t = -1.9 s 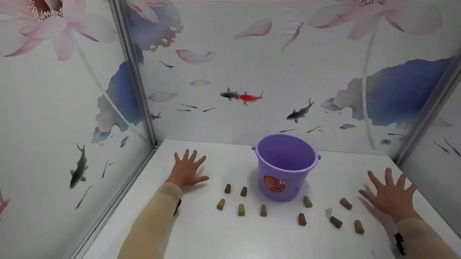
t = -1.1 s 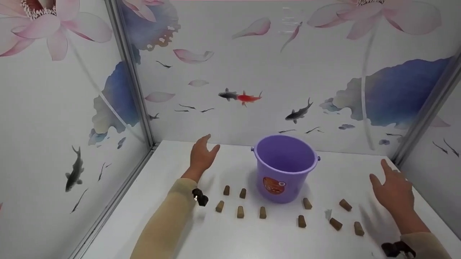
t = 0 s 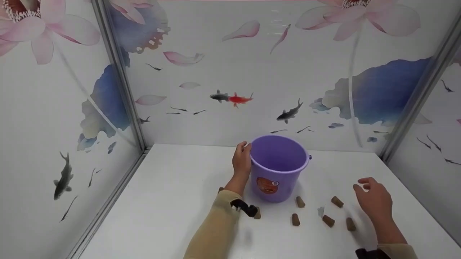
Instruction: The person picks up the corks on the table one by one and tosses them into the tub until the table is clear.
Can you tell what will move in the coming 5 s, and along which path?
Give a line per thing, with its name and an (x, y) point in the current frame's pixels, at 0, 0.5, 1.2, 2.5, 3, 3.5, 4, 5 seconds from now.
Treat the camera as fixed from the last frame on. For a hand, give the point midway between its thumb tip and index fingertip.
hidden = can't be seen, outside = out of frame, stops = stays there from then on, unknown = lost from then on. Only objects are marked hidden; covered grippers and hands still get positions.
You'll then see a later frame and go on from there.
brown cork: (351, 224) (351, 224) (351, 224) (352, 228) (353, 228) (353, 225) (350, 205) (336, 178)
right hand: (358, 184) (354, 191) (348, 205) (348, 221) (348, 221) (350, 216) (346, 198) (332, 170)

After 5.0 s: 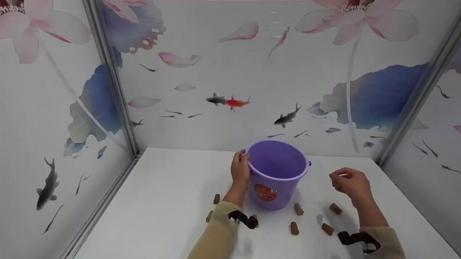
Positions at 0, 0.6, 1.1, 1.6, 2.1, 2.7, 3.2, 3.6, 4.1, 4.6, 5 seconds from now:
brown cork: (336, 184) (330, 169) hidden hidden hidden hidden hidden hidden hidden (282, 160) hidden
right hand: (332, 176) (326, 160) (314, 152) (310, 144) (300, 146) (294, 143) (290, 144) (287, 145) (284, 144) (285, 145) (286, 148)

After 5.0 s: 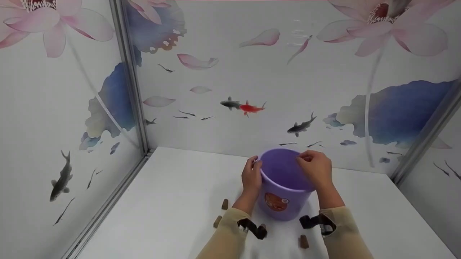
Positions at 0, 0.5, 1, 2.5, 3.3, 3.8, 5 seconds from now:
right hand: (300, 158) (308, 163) (317, 171) (342, 194) (348, 200) (348, 206) (344, 214)

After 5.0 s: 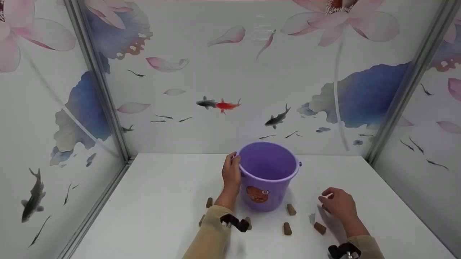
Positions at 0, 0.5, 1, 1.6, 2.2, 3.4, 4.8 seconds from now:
brown cork: (326, 207) hidden hidden hidden hidden (327, 201) (327, 179)
right hand: (324, 197) (323, 200) (323, 202) (324, 204) (325, 204) (325, 199) (323, 178)

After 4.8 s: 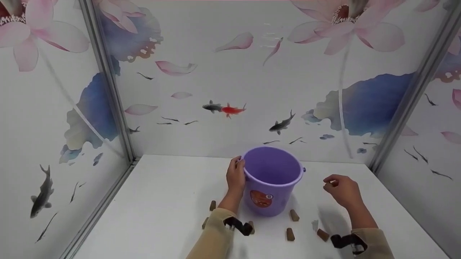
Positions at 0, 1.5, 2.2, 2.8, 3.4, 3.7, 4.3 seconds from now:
brown cork: (331, 185) (319, 163) (312, 158) (302, 156) (293, 151) hidden hidden
right hand: (327, 185) (316, 161) (307, 156) (297, 153) (288, 149) (283, 150) (276, 152)

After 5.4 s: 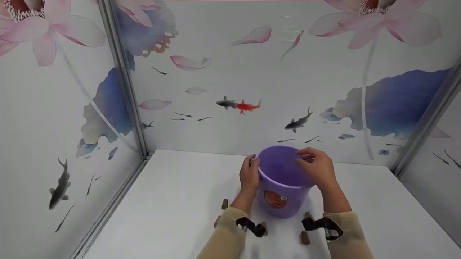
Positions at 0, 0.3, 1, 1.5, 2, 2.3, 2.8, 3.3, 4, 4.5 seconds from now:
right hand: (299, 157) (307, 162) (315, 181) (324, 194) (341, 194) (334, 199) (331, 204) (329, 213) (330, 221) (332, 231)

